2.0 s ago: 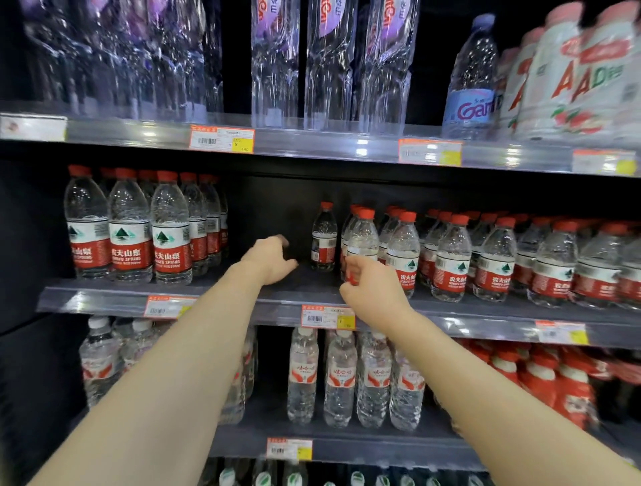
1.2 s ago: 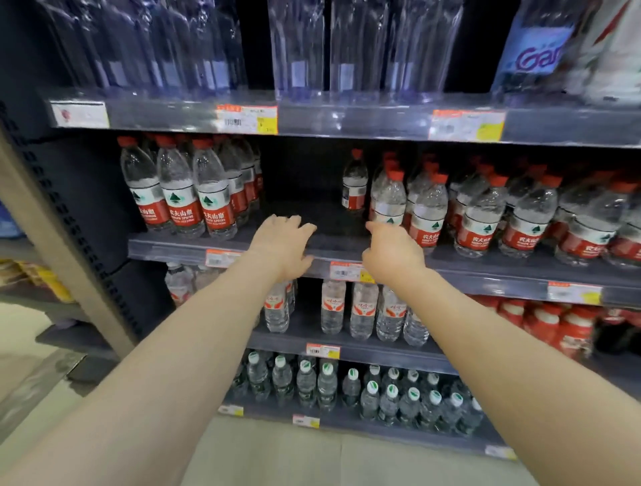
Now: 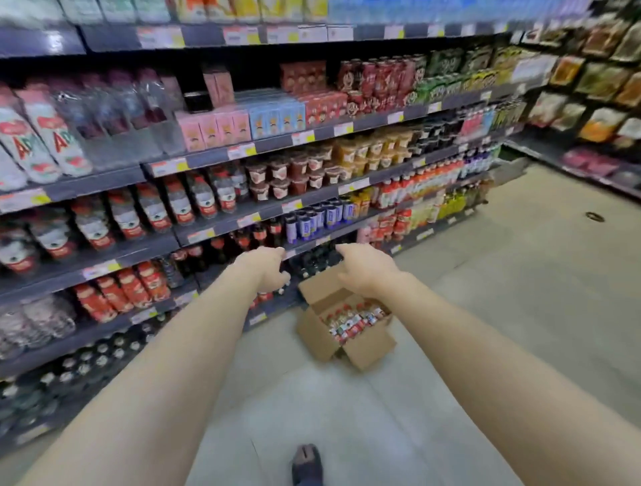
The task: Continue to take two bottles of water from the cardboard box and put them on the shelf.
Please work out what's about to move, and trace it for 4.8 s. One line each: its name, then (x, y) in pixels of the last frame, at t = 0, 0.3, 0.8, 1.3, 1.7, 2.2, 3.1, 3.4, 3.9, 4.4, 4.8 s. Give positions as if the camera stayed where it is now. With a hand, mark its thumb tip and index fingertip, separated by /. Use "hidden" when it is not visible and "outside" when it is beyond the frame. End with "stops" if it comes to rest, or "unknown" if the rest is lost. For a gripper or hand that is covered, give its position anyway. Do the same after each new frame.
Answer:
small red-capped water bottle: (377, 314) (377, 314) (377, 314) (377, 314) (377, 314) (376, 313) (363, 283) (352, 248) (351, 176) (348, 127) (33, 244)
small red-capped water bottle: (367, 318) (367, 318) (367, 318) (367, 318) (367, 318) (367, 318) (349, 292) (334, 255) (328, 195) (289, 169) outside
left hand: (289, 271)/(285, 255) (317, 247)/(312, 240) (340, 241)/(333, 246) (367, 284)/(359, 288) (364, 303)/(353, 303) (371, 307)/(354, 308) (355, 283)/(345, 281) (340, 248)/(333, 245) (336, 190)/(326, 183) (298, 153)/(269, 136) outside
right hand: (340, 272)/(336, 249) (364, 240)/(359, 229) (377, 237)/(374, 237) (381, 279)/(381, 282) (368, 300)/(366, 300) (367, 305)/(365, 304) (360, 277)/(359, 278) (348, 237)/(345, 242) (336, 171)/(334, 173) (302, 115)/(282, 108) outside

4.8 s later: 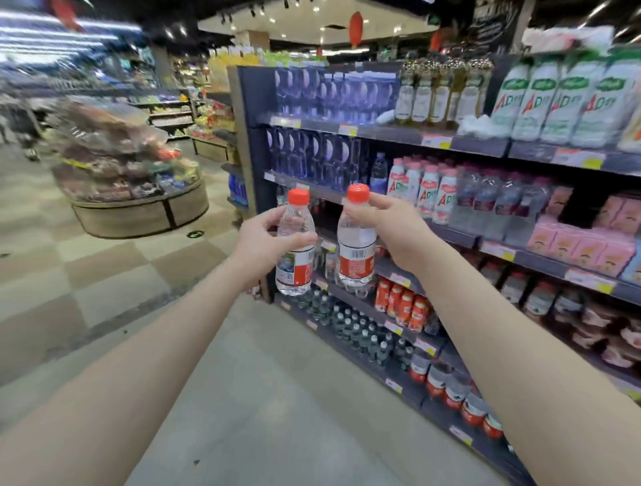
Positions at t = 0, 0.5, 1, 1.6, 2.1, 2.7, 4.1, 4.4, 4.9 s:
small red-capped water bottle: (357, 238) (256, 193) (256, 172) (267, 192) (298, 222) (321, 224) (333, 220) stops
small red-capped water bottle: (295, 243) (228, 199) (241, 175) (264, 195) (290, 218) (300, 221) stops
left hand: (319, 239)/(304, 214) (241, 197)/(235, 181) (250, 172)/(249, 164) (269, 195)/(272, 185) (295, 218)/(296, 209) (305, 219)/(306, 211) stops
right hand: (346, 208)/(344, 201) (257, 175)/(261, 173) (260, 166)/(262, 164) (278, 191)/(282, 190) (309, 213)/(311, 213) (330, 212)/(335, 211) (342, 229)/(346, 228) (341, 227)/(348, 227) (336, 223)/(345, 227)

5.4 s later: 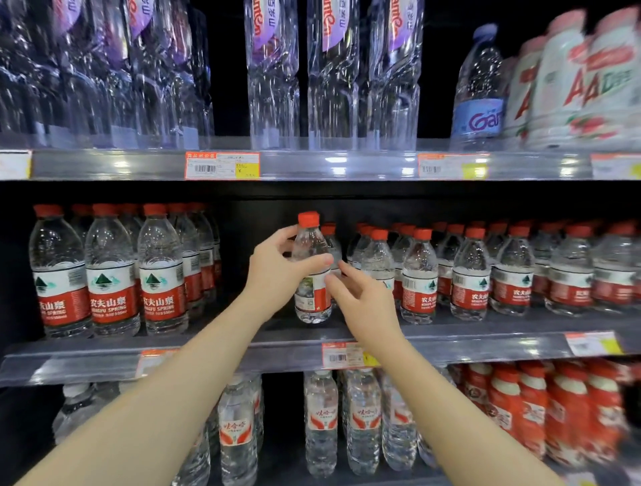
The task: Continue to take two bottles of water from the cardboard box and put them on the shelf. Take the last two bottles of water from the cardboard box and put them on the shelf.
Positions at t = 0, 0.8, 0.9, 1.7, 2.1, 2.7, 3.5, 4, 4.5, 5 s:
small red-capped water bottle: (311, 270) (329, 279) (329, 278) (330, 276) (333, 274) (333, 274) (333, 274) hidden hidden hidden
left hand: (332, 260)/(309, 228) (325, 295)/(316, 276) (325, 294)/(315, 275) (324, 293)/(312, 275) (273, 312)/(267, 299) (252, 267)/(244, 237) unknown
right hand: (326, 277)/(339, 258) (327, 300)/(344, 285) (328, 300)/(343, 287) (337, 298)/(340, 292) (308, 297)/(301, 280) (371, 242)/(364, 230) unknown

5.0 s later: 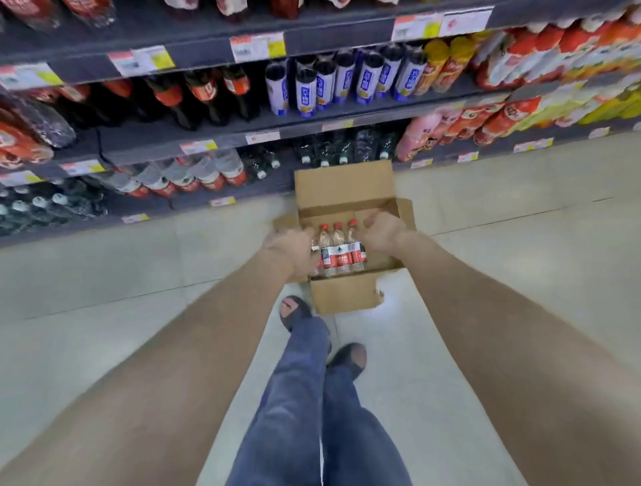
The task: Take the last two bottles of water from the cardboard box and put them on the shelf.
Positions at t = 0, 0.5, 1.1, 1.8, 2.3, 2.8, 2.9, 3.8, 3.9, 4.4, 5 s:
taller red-capped water bottle: (356, 246) (356, 246) (356, 244) (362, 242) (354, 213) (296, 127) (245, 98) hidden hidden hidden hidden
taller red-capped water bottle: (340, 250) (340, 250) (340, 250) (348, 241) (334, 219) (230, 152) (163, 143) hidden hidden hidden hidden
left hand: (317, 250)/(307, 236) (332, 218)/(320, 217) (343, 233)/(329, 229) (357, 243)/(342, 228) (344, 224)/(330, 203) (257, 167)/(211, 110) (205, 161)/(132, 83) unknown
right hand: (351, 230)/(364, 230) (363, 225)/(370, 225) (345, 233)/(352, 230) (357, 240)/(361, 228) (345, 215)/(352, 198) (273, 139)/(285, 77) (214, 113)/(222, 19) unknown

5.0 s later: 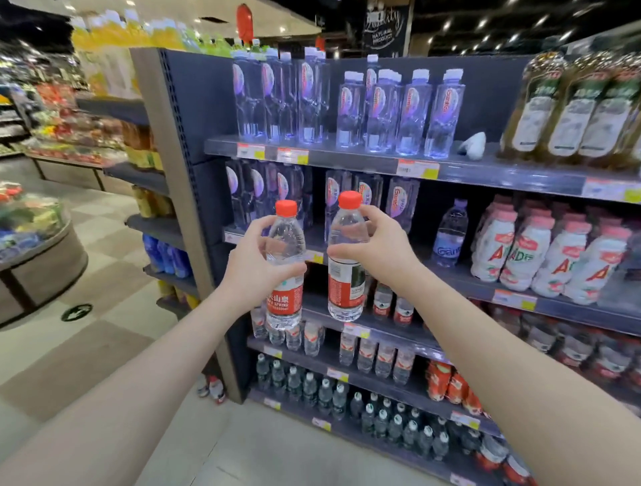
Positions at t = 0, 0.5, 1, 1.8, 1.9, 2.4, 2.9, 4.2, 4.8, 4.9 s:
taller red-capped water bottle: (348, 258) (270, 255) (285, 327) (316, 296) (318, 294) (323, 286) (329, 275) (309, 290) stops
taller red-capped water bottle: (284, 266) (263, 255) (275, 313) (283, 314) (283, 316) (283, 318) (281, 314) (311, 292) (329, 278) (332, 277)
left hand: (306, 268)/(282, 220) (279, 259)/(271, 225) (287, 314)/(280, 285) (292, 314)/(288, 286) (293, 314)/(286, 291) (288, 318)/(283, 289) (286, 314)/(283, 289) (318, 290)/(311, 273) (332, 282)/(325, 259) (332, 283)/(327, 263)
right hand: (325, 247)/(344, 210) (292, 261)/(306, 238) (305, 313)/(313, 298) (325, 276)/(339, 263) (323, 277)/(341, 261) (326, 287)/(347, 270) (335, 276)/(352, 263) (328, 291)/(324, 284) (327, 287)/(338, 277) (329, 285)/(339, 276)

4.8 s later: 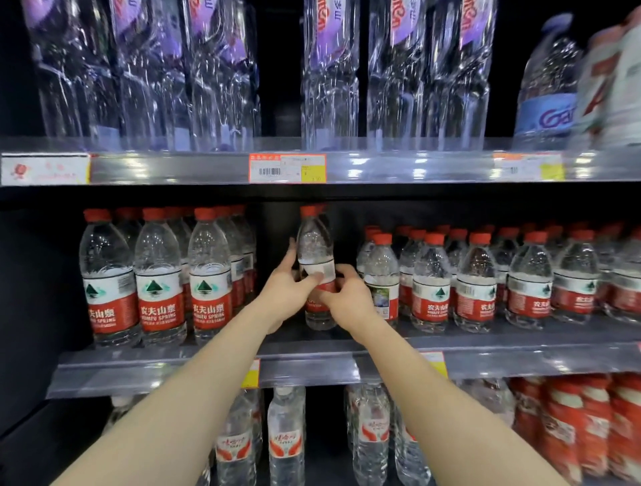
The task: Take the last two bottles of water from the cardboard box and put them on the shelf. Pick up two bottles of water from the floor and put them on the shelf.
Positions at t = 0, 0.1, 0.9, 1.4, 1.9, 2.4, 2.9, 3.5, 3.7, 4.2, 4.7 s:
taller red-capped water bottle: (316, 269) (319, 266) (326, 258) (325, 257) (331, 266) (331, 266) (331, 266) (331, 266) (331, 266) hidden hidden
left hand: (325, 274)/(295, 236) (321, 280)/(299, 249) (328, 280)/(311, 250) (327, 279)/(309, 255) (314, 310)/(299, 287) (316, 334)/(294, 302) outside/(557, 166) unknown
right hand: (313, 290)/(328, 268) (315, 288)/(329, 267) (328, 282)/(338, 263) (320, 287)/(343, 263) (330, 312)/(332, 296) (356, 323)/(357, 289) outside unknown

